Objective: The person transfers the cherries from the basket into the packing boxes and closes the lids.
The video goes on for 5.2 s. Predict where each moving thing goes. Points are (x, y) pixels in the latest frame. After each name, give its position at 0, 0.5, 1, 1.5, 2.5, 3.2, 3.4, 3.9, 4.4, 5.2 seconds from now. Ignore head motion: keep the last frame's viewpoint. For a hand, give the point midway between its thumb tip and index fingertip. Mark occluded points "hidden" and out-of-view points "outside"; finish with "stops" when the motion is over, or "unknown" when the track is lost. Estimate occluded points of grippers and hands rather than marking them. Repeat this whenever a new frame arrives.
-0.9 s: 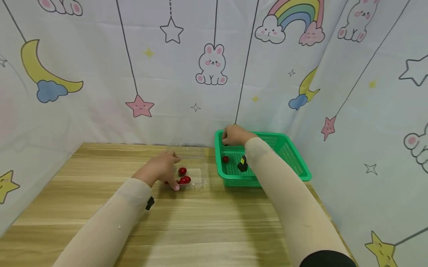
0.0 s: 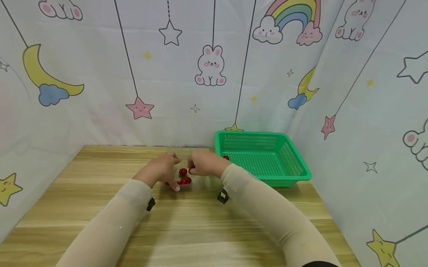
red cherry: (226, 158) (226, 158) (226, 158) (226, 158) (225, 159) (228, 152) (222, 152) (203, 152) (191, 177) (188, 186)
right hand: (188, 171) (188, 178) (191, 165) (216, 140) (220, 157) (222, 151) (224, 147) (199, 154) (187, 177) (190, 160)

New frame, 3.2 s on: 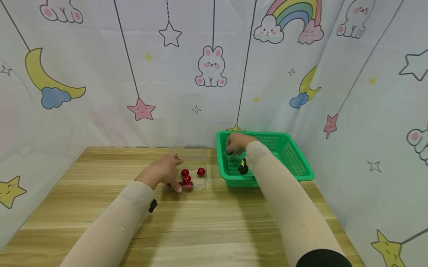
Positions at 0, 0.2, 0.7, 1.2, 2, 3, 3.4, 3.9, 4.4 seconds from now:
clear plastic clamshell box: (189, 177) (189, 177) (189, 177) (189, 177) (180, 180) (175, 179) (176, 177) stops
red cherry: (229, 152) (224, 152) (204, 153) (192, 178) (189, 188) stops
left hand: (181, 174) (181, 174) (181, 175) (178, 176) (172, 172) (158, 165) (155, 161) (151, 149) (157, 155)
right hand: (223, 152) (225, 148) (201, 155) (189, 178) (192, 161) (194, 160) stops

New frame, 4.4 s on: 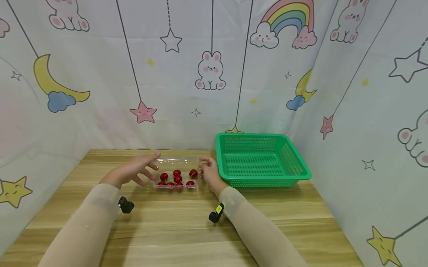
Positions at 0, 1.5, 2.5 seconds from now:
left hand: (158, 156) (154, 168) (152, 169)

